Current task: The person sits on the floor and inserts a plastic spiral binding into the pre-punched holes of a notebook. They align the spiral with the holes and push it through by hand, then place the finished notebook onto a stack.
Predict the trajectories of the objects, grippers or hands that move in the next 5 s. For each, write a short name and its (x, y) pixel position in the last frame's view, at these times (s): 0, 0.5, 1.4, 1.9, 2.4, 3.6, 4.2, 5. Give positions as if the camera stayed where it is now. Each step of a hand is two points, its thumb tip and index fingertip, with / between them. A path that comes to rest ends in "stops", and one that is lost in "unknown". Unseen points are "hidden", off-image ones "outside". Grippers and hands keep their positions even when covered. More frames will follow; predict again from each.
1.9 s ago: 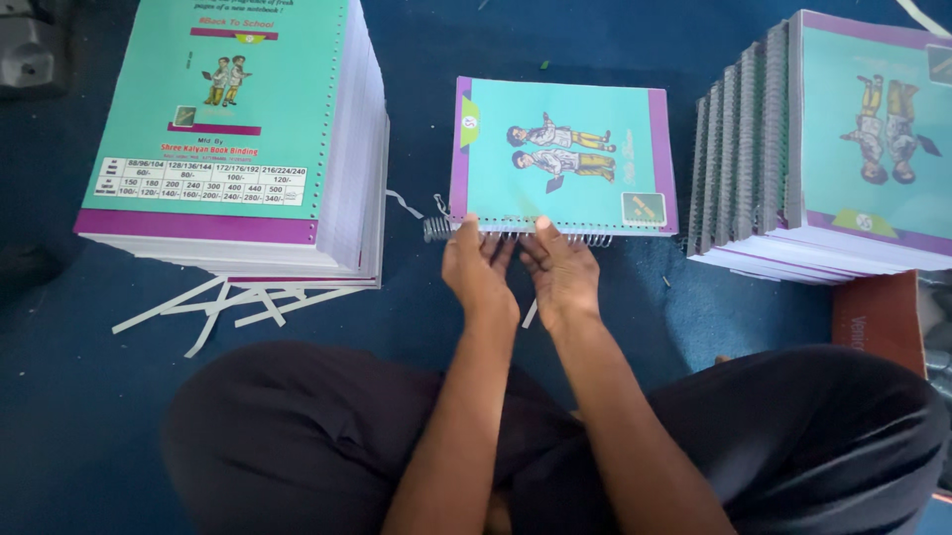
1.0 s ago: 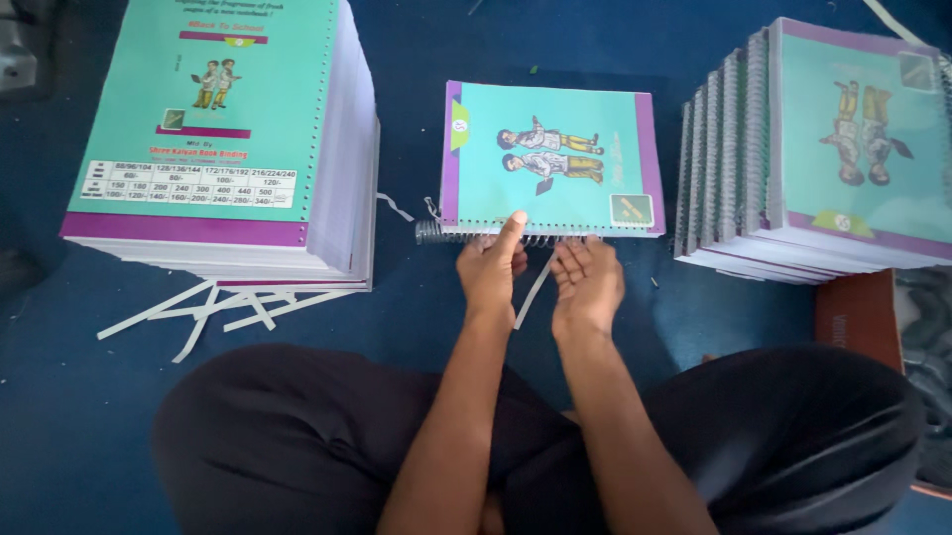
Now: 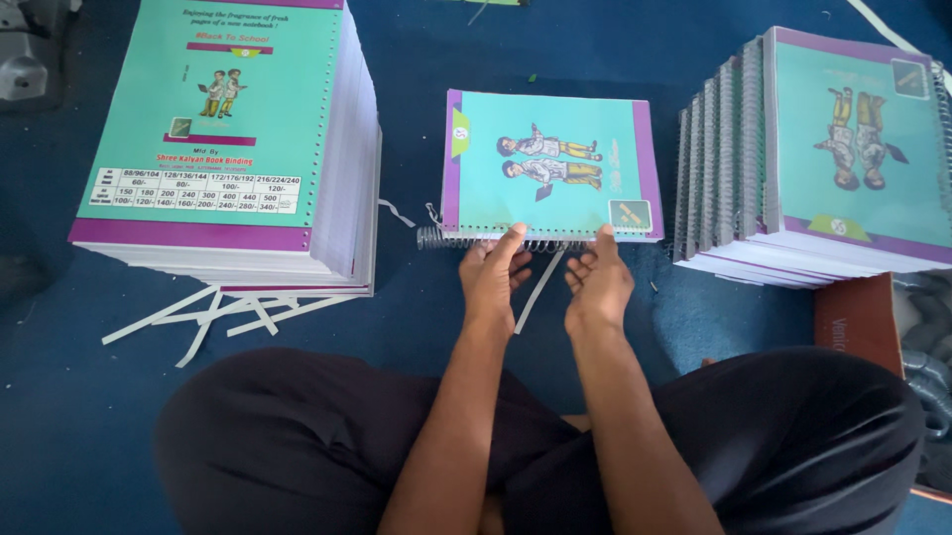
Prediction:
left hand: (517, 228)/(511, 233) (509, 231)/(500, 230) (485, 232)/(481, 231) (477, 231)/(478, 233) (470, 224)/(479, 230) (518, 228)/(504, 219) (493, 222)/(487, 236) (488, 218)/(484, 240)
right hand: (610, 228)/(589, 245) (608, 234)/(588, 232) (570, 226)/(568, 235) (556, 226)/(557, 232) (544, 228)/(545, 233) (550, 227)/(544, 236) (559, 228)/(562, 240) (608, 240)/(609, 246)

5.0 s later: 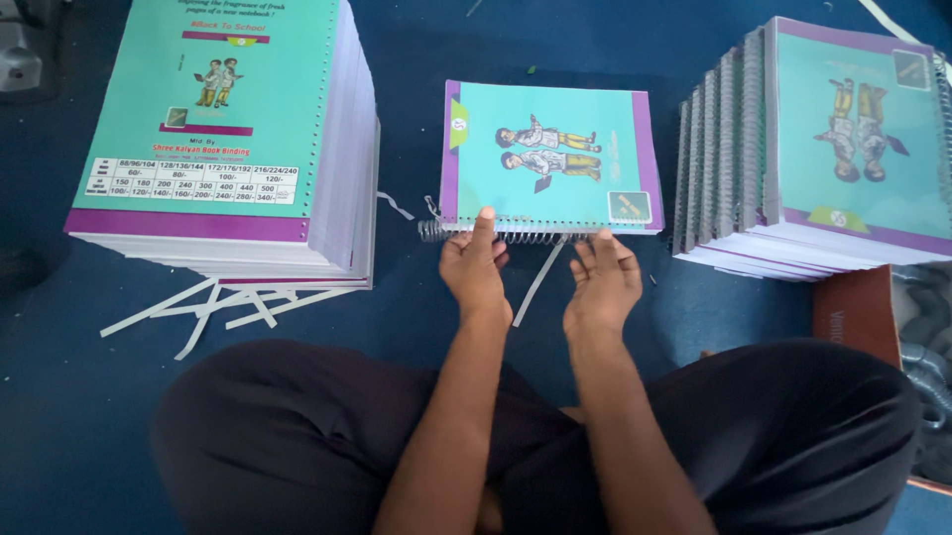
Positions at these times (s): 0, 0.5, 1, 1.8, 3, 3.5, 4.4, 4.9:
right hand: (606, 233)/(606, 239) (607, 237)/(606, 233) (609, 232)/(608, 237) (616, 213)/(593, 226) (545, 225)/(540, 217) (544, 223)/(537, 219) (553, 215)/(544, 229) (563, 214)/(553, 228)

